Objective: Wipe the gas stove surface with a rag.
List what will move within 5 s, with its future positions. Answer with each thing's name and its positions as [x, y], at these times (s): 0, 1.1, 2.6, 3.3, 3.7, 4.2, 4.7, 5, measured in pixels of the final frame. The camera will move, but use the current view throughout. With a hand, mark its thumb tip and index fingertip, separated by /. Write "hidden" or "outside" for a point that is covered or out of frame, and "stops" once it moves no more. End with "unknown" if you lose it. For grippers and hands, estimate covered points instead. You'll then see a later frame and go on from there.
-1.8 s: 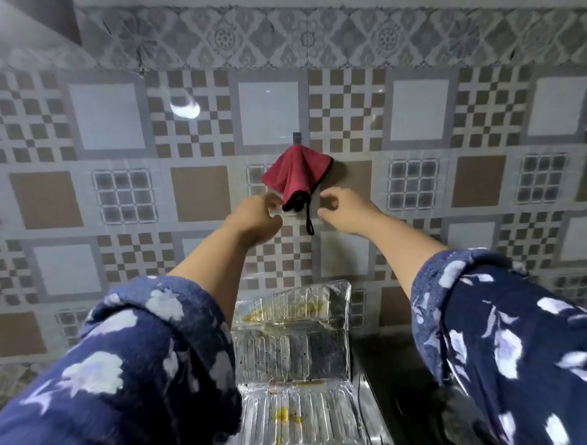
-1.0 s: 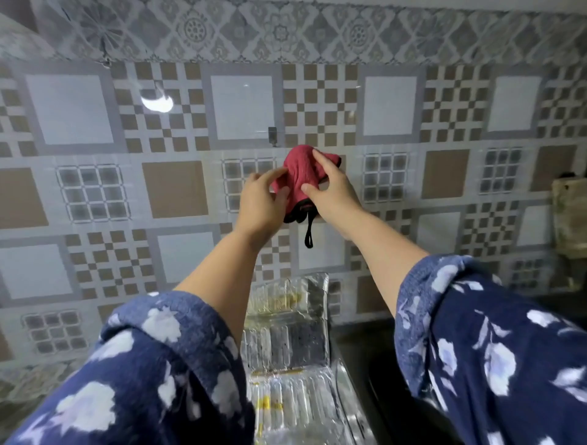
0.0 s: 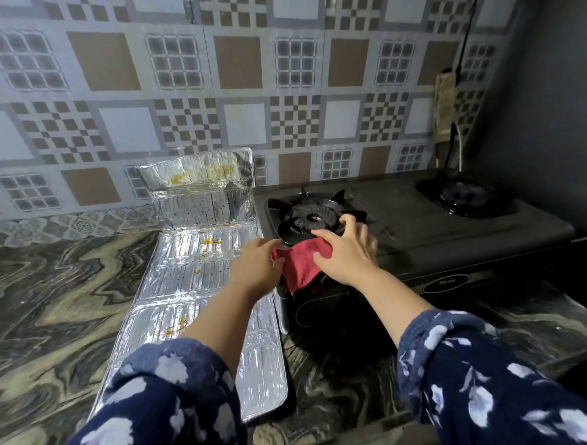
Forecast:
red rag with black trim: [303, 260] [347, 258] [481, 235] [538, 217] [506, 230] [411, 226] [402, 197] [376, 183]
left hand: [282, 258]/[282, 241] [286, 268]/[283, 247] [433, 240]/[423, 238] [456, 227]/[444, 230] [450, 229]/[444, 231] [378, 216]/[381, 209] [369, 196]/[368, 196] [364, 194]/[364, 195]
right hand: [314, 252]/[312, 233] [327, 259]/[321, 244] [460, 240]/[445, 229] [517, 217]/[519, 204] [479, 229]/[478, 215] [375, 233]/[370, 219] [377, 199]/[373, 188] [358, 185]/[352, 177]

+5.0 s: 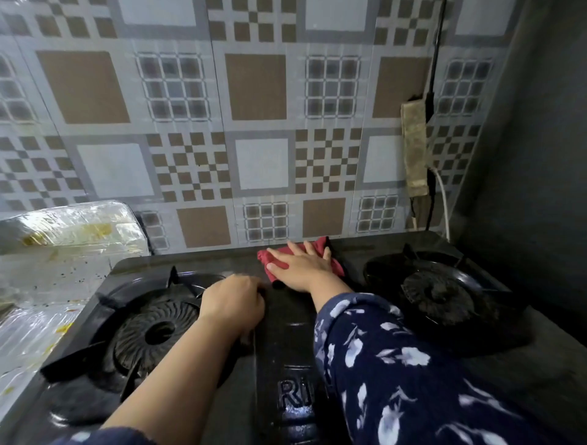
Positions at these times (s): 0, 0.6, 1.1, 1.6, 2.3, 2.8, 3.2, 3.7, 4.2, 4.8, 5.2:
red rag with black trim: [299, 261] [285, 251] [347, 243] [400, 234] [471, 256] [521, 297] [556, 347] [447, 390] [298, 342] [240, 252] [166, 264]
left hand: [257, 290]/[266, 286] [275, 293]/[266, 287] [338, 290]/[317, 258] [343, 287]/[318, 259] [334, 288]/[317, 257] [332, 287]/[314, 258] [334, 285]/[314, 260] [319, 344]/[309, 333] [252, 310]/[263, 295] [157, 288]/[136, 269] [149, 298]/[124, 311]
right hand: [268, 263]/[270, 247] [258, 259]/[258, 242] [343, 255]/[339, 229] [394, 241]/[391, 227] [473, 266]/[465, 267] [534, 306]/[509, 285] [530, 355]/[540, 323] [410, 405]/[427, 355] [260, 358]/[267, 319] [222, 268]/[222, 248] [156, 279]/[150, 257]

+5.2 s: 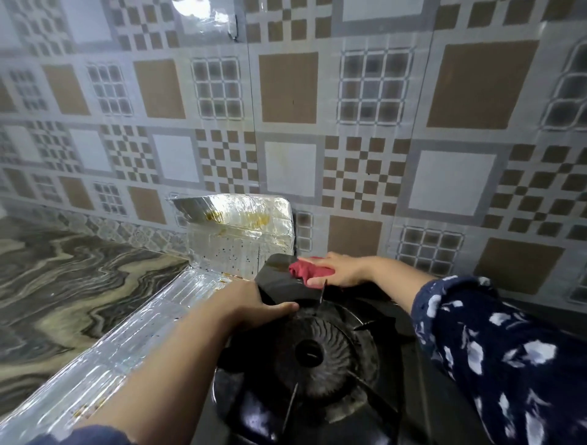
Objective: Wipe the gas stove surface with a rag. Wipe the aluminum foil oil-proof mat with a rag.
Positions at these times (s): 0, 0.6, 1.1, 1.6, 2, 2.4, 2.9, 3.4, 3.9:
red rag with black trim: [311, 270] [279, 256] [390, 287] [418, 428] outside outside outside [55, 416] outside
left hand: [297, 305]/[270, 308] [291, 301]/[272, 295] [292, 299]/[264, 313] [243, 362]/[226, 345] [100, 420]/[113, 372] outside outside outside outside
right hand: [302, 284]/[296, 258] [279, 264]/[273, 256] [376, 299]/[372, 278] [404, 435]/[427, 439] outside outside outside [24, 435]/[40, 401] outside/[30, 434]

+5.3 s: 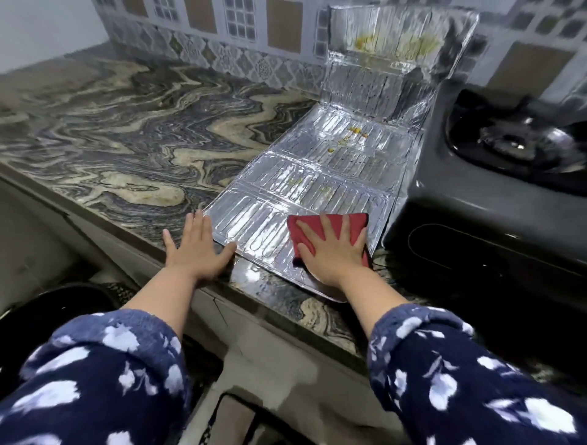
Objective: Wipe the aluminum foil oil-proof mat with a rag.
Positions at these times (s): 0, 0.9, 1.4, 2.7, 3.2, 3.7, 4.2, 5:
red rag with black trim: [328, 238] [329, 233] [360, 177] [265, 186] [281, 174] [302, 151] [302, 152] [289, 186]
ribbed aluminum foil mat: [347, 151] [347, 151] [341, 136] [328, 146] [337, 154] [340, 159] [341, 158] [331, 180]
left hand: [235, 240]/[207, 213] [261, 210]/[253, 174] [264, 205]/[255, 167] [240, 218]/[234, 179] [252, 168]/[254, 146] [266, 169]/[260, 145] [267, 169]/[262, 144] [262, 170]/[273, 160]
right hand: [299, 242]/[299, 218] [297, 233]/[310, 208] [332, 169]/[348, 158] [238, 190]/[242, 177] [255, 180]/[265, 162] [277, 149]/[282, 134] [278, 148]/[282, 135] [260, 182]/[267, 172]

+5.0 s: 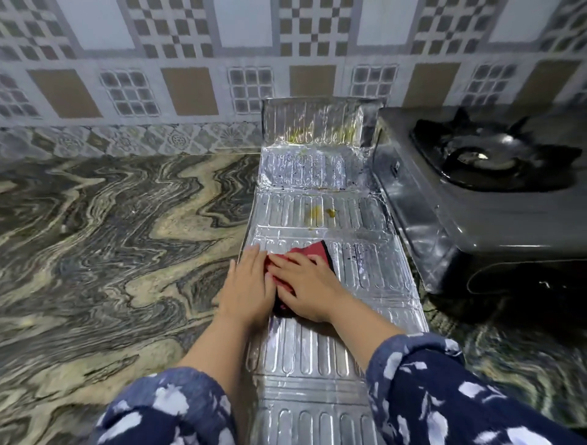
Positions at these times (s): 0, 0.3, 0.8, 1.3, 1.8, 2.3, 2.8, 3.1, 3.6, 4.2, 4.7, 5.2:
red rag with black trim: [303, 270] [311, 260] [324, 204] [308, 264] [349, 256] [323, 211] [324, 251] [329, 282] [314, 276] [354, 318] [383, 358] [329, 325]
ribbed aluminum foil mat: [319, 234] [323, 233] [319, 231] [313, 244] [308, 244] [308, 244] [314, 260] [308, 278] [305, 285] [308, 290] [325, 322] [322, 319]
left hand: [269, 269]/[263, 245] [282, 264]/[266, 238] [290, 265]/[267, 234] [273, 280]/[248, 248] [282, 249]/[268, 225] [276, 244]/[265, 219] [281, 261]/[260, 233] [276, 287]/[254, 254] [276, 294]/[253, 259] [281, 301]/[253, 271] [311, 361]/[270, 332] [311, 374]/[268, 339]
right hand: [275, 284]/[265, 263] [294, 278]/[287, 248] [300, 211]/[304, 193] [283, 275]/[282, 246] [323, 267]/[319, 242] [294, 205]/[297, 193] [295, 263]/[287, 243] [302, 298]/[296, 261] [281, 286]/[282, 255] [323, 338]/[315, 297] [357, 389]/[336, 339] [299, 352]/[281, 313]

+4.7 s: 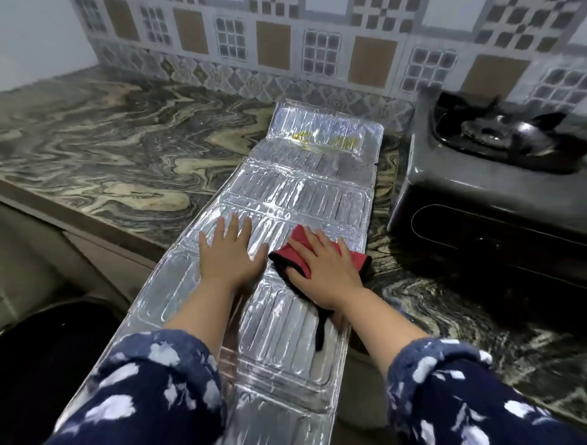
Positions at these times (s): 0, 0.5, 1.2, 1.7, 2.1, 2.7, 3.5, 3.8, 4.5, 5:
red rag with black trim: [319, 260] [292, 229] [272, 184] [289, 178] [288, 168] [326, 175] [327, 182] [350, 169] [318, 164] [310, 159]
ribbed aluminum foil mat: [289, 223] [288, 220] [289, 224] [299, 232] [292, 225] [278, 235] [266, 243] [268, 237] [274, 232] [264, 222]
left hand: [265, 241]/[247, 213] [261, 247]/[243, 218] [240, 206]/[231, 184] [258, 168]/[262, 151] [253, 168]/[261, 157] [251, 172]/[253, 153] [272, 168]/[272, 153] [272, 167]/[273, 152] [275, 167]/[274, 153] [262, 159]/[253, 140]
right hand: [287, 266]/[290, 233] [260, 232]/[261, 207] [245, 183]/[251, 165] [264, 178]/[265, 165] [264, 158]/[271, 145] [301, 164]/[314, 153] [303, 169]/[321, 159] [329, 155]/[349, 148] [292, 154]/[302, 146] [294, 143]/[317, 140]

